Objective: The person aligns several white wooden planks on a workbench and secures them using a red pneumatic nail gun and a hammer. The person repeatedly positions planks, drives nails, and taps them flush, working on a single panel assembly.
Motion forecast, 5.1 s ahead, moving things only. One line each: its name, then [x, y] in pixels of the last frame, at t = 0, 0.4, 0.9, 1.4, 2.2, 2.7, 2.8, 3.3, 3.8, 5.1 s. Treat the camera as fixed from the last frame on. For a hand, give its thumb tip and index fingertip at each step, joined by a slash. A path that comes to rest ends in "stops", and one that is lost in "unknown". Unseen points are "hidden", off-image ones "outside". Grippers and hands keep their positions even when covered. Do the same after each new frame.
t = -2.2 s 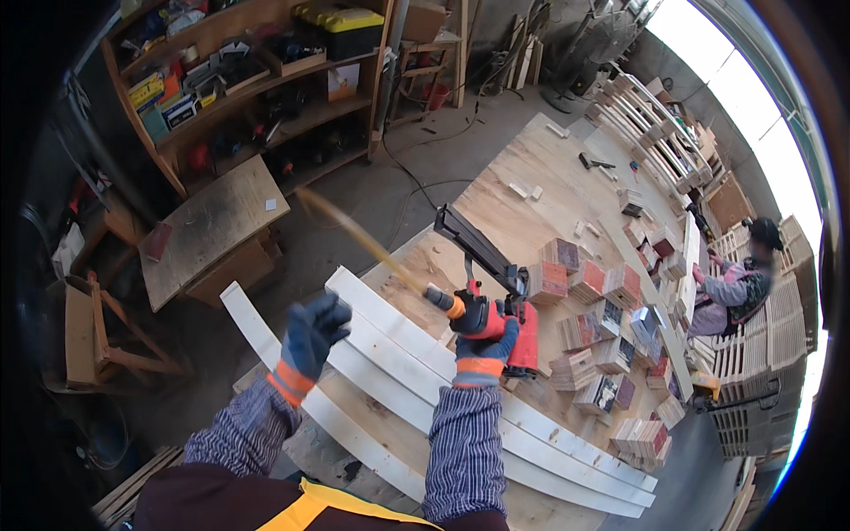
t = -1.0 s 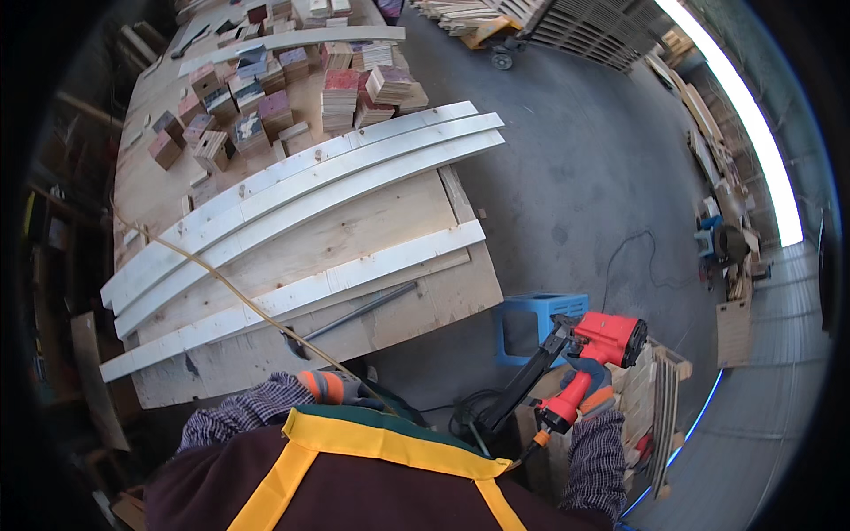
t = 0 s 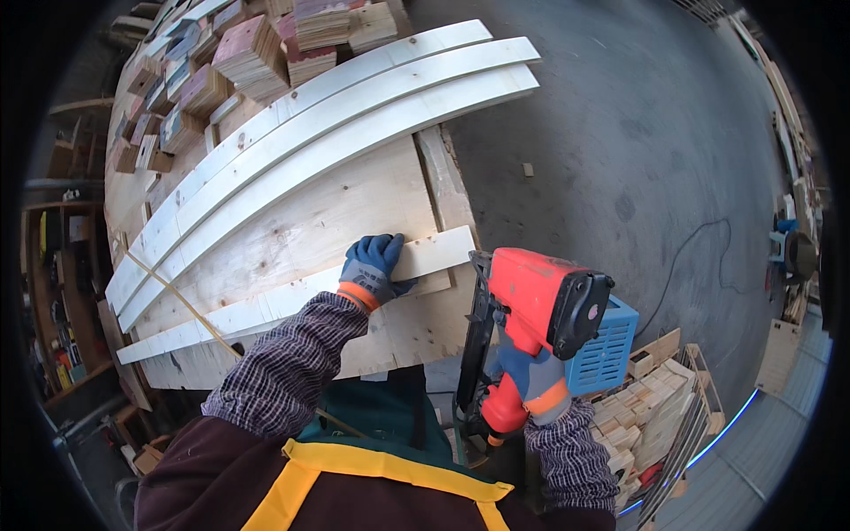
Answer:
red pneumatic nail gun: [525, 312] [507, 298] [511, 305] [504, 363] [371, 340] [366, 342] [366, 345] [284, 344] [278, 347] [228, 362]
left hand: [409, 280]/[400, 235] [414, 285]/[404, 235] [414, 282]/[404, 234] [399, 291]/[374, 230] [279, 320]/[264, 285] [279, 317]/[266, 284] [279, 315]/[266, 283] [250, 329]/[229, 289] [249, 326]/[237, 291] [199, 339]/[189, 312]
right hand: [502, 349]/[501, 323] [488, 333]/[485, 306] [496, 333]/[493, 313] [477, 392]/[476, 382] [360, 374]/[373, 340] [357, 372]/[364, 343] [358, 376]/[362, 351] [285, 374]/[289, 365] [280, 379]/[279, 376] [228, 388]/[234, 369]

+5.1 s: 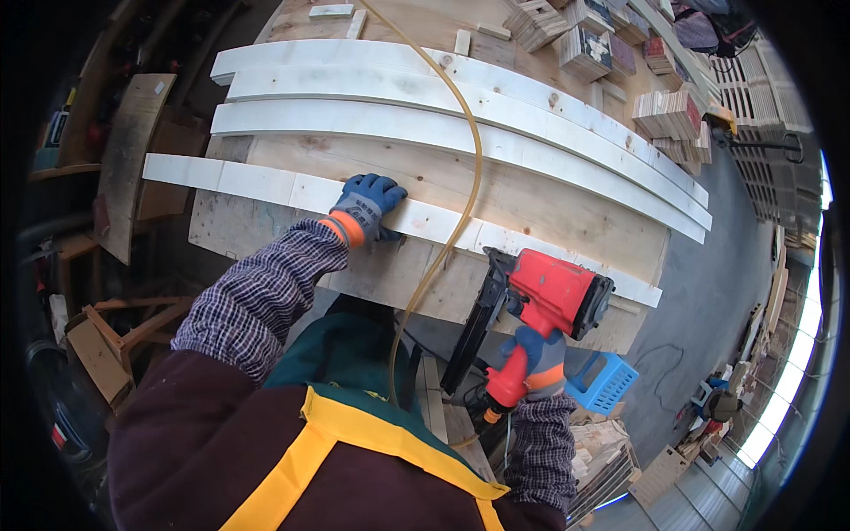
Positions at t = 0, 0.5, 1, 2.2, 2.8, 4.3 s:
red pneumatic nail gun: [538, 305] [476, 295] [431, 261] [448, 301] [466, 338] [408, 264]
long white wooden plank: [414, 219] [414, 219] [414, 219] [374, 203] [426, 194] [242, 195]
left hand: [392, 235]/[401, 193] [321, 216]/[327, 160] [301, 213]/[315, 171] [288, 204]/[297, 162] [384, 202]/[390, 172] [297, 214]/[309, 174]
right hand: [521, 333]/[523, 312] [457, 330]/[456, 313] [412, 291]/[418, 272] [409, 343]/[403, 341] [420, 370]/[416, 370] [390, 298]/[397, 274]

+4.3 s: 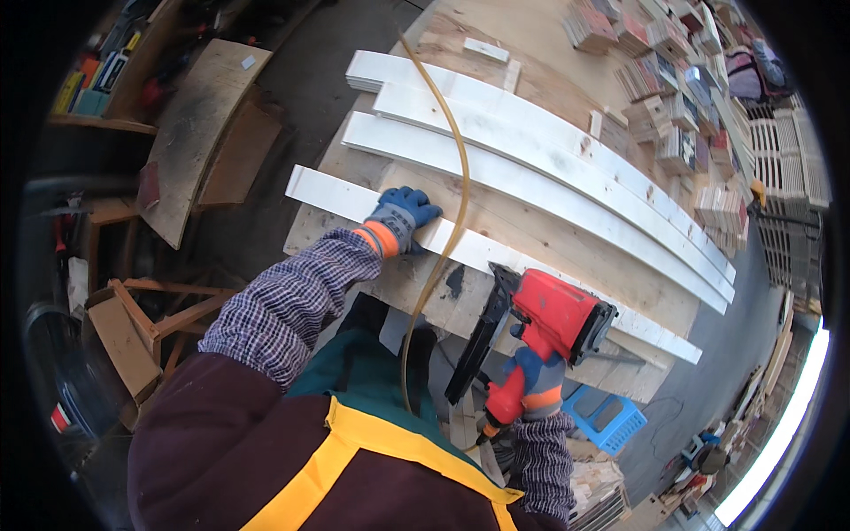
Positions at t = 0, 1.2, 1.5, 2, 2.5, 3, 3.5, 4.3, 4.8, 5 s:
red pneumatic nail gun: [539, 323] [452, 260] [454, 255] [419, 244] [350, 212] [353, 212] [333, 193] [408, 174] [650, 232] [628, 235]
yellow air hose: [461, 219] [461, 219] [461, 219] [461, 219] [461, 219] [461, 219] [461, 219] [419, 91] [325, 193] [342, 123]
left hand: [417, 249]/[434, 211] [336, 211]/[351, 181] [336, 212]/[351, 183] [326, 193]/[317, 150] [308, 193]/[313, 190] [309, 194]/[313, 191] [310, 194]/[313, 192] [312, 262]/[320, 256] [333, 269]/[350, 254] [331, 147]/[347, 139]
right hand: [521, 351]/[525, 328] [455, 299]/[460, 273] [459, 298]/[463, 273] [431, 291]/[431, 266] [372, 258]/[371, 234] [376, 256]/[372, 234] [357, 234]/[356, 211] [411, 209]/[413, 201] [652, 219]/[639, 194] [625, 220]/[617, 215]

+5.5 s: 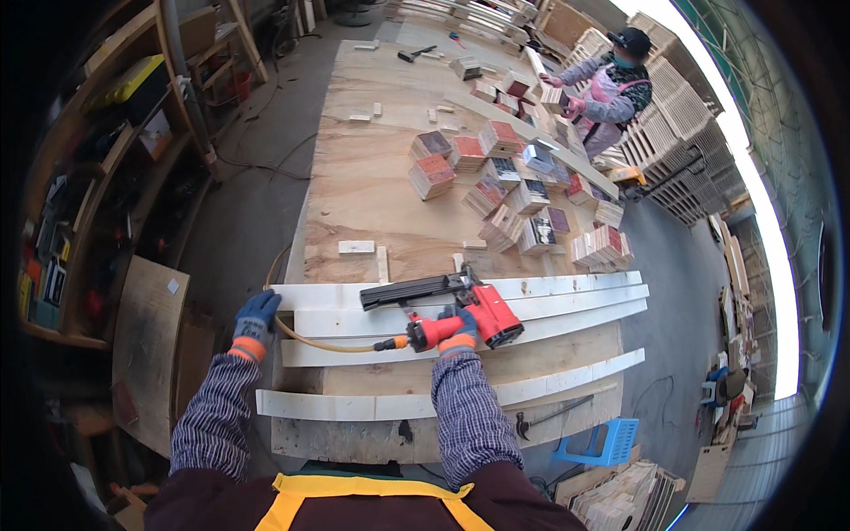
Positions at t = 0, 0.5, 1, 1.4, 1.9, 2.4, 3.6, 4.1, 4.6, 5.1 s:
red pneumatic nail gun: [467, 315] [455, 305] [455, 305] [455, 305] [455, 305] [455, 305] [455, 305] [455, 305] [459, 303] [461, 354]
long white wooden plank: [425, 405] [494, 391] [520, 384] [514, 388] [512, 404] [545, 434] [497, 422] [409, 404] [392, 407] [392, 407]
yellow air hose: [283, 328] [318, 290] [318, 290] [318, 290] [318, 290] [318, 290] [318, 290] [318, 290] [318, 290] [311, 434]
left hand: [269, 317]/[274, 297] [316, 422]/[315, 383] [311, 407]/[303, 369] [303, 408]/[301, 375] [311, 422]/[312, 389] [306, 484]/[300, 449] [280, 425]/[282, 394] [296, 401]/[299, 375] [285, 402]/[280, 363] [287, 401]/[273, 368]
right hand: [461, 307]/[455, 309] [452, 384]/[448, 385] [487, 482]/[480, 482] [460, 476]/[455, 476] [413, 480]/[408, 477] [500, 418]/[479, 396] [487, 404]/[471, 401] [461, 365]/[447, 360] [462, 290]/[451, 291] [469, 371]/[459, 352]

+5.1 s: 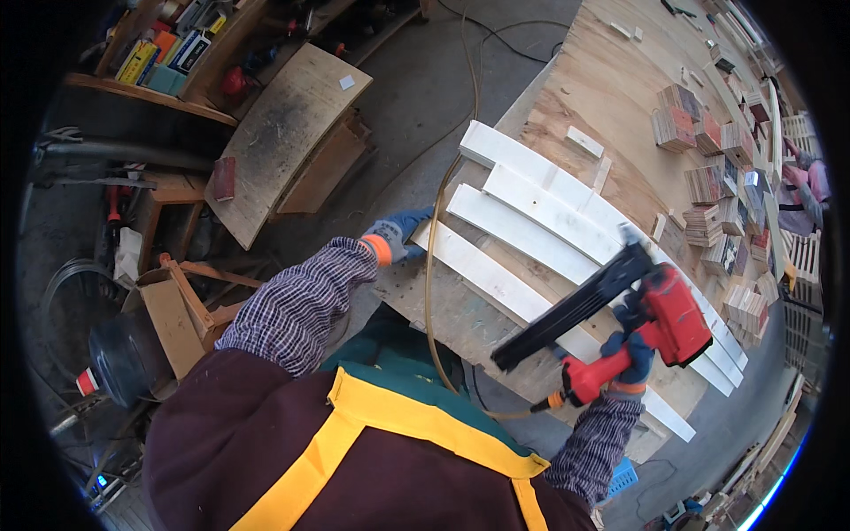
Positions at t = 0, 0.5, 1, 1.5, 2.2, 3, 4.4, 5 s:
red pneumatic nail gun: [644, 319] [495, 315] [498, 308] [583, 388] [575, 369] [617, 448] [614, 385] [647, 425]
long white wooden plank: [538, 312] [538, 312] [538, 312] [538, 312] [538, 312] [588, 349] [575, 338] [617, 374]
yellow air hose: [429, 299] [433, 270] stops
left hand: [422, 251]/[428, 210] [426, 252]/[438, 217] [421, 251]/[437, 218] [413, 242]/[431, 211] [407, 239]/[424, 208] [403, 236]/[419, 201] [516, 312]/[539, 287] [540, 343]/[570, 308]
right hand: [630, 337]/[630, 312] [486, 342]/[493, 326] [482, 329]/[488, 319] [562, 397]/[568, 383] [555, 379]/[559, 367] [597, 452]/[605, 439] [592, 394]/[593, 389] [629, 429]/[633, 419]

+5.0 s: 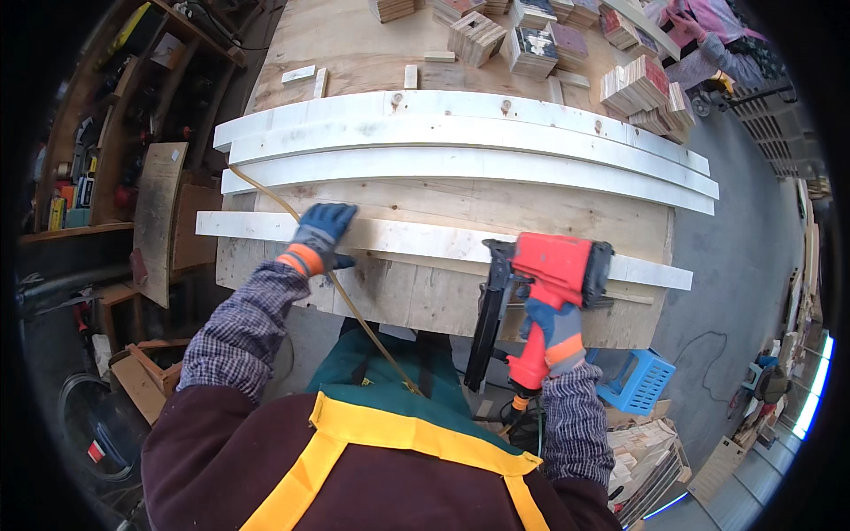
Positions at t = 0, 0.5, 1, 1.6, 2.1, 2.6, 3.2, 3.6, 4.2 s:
red pneumatic nail gun: [542, 285] [548, 290] [582, 298] [613, 307] [595, 299] [620, 306] [660, 305] [655, 320] [618, 237]
long white wooden plank: [445, 243] [445, 243] [463, 238] [452, 243] [471, 241] stops
yellow air hose: [343, 295] [343, 295] [343, 295] [343, 295] [343, 295] [343, 295] [343, 295] [343, 295] [312, 238]
left hand: [352, 257]/[355, 207] [422, 260]/[427, 221] [394, 253]/[398, 204] [374, 258]/[374, 215] [428, 256]/[442, 220] [419, 253]/[433, 218] [420, 252]/[431, 217] [422, 253]/[435, 216] [315, 282]/[315, 282]
right hand: [531, 304]/[534, 291] [539, 309]/[541, 301] [571, 315]/[574, 304] [593, 321]/[594, 316] [585, 315]/[586, 307] [608, 319]/[608, 315] [649, 307]/[648, 308] [648, 321]/[643, 323] [616, 247]/[611, 233]

